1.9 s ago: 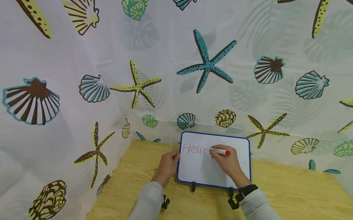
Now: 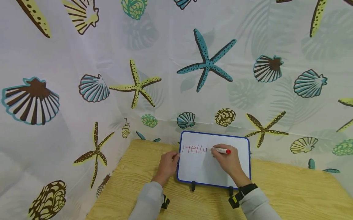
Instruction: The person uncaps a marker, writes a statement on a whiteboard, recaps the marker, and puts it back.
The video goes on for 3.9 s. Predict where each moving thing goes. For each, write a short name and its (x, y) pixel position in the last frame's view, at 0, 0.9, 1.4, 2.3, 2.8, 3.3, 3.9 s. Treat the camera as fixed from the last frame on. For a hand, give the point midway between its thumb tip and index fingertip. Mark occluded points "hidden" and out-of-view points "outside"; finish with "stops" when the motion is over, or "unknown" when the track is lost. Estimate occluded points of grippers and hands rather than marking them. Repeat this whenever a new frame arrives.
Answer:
white marker with red end: (221, 150) (219, 149) (226, 149) (229, 151) (229, 151) (229, 152) (230, 156)
right hand: (210, 147) (208, 147) (215, 145) (218, 147) (218, 147) (218, 148) (220, 153)

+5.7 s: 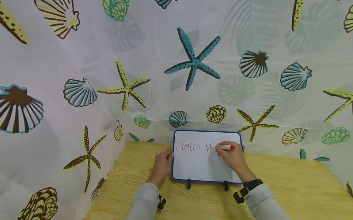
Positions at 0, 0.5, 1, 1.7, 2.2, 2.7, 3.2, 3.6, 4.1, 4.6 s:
white marker with red end: (224, 147) (226, 151) (226, 148) (227, 144) (227, 144) (227, 144) (232, 145) (233, 147) stops
right hand: (215, 145) (216, 149) (217, 146) (218, 142) (218, 142) (218, 142) (222, 143) stops

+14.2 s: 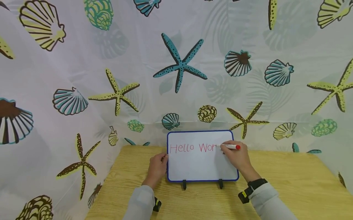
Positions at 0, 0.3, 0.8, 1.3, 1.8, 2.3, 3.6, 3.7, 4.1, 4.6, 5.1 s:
white marker with red end: (230, 147) (233, 146) (233, 146) (232, 145) (232, 145) (232, 145) (231, 147) (231, 147) (232, 149) (237, 148) (237, 147)

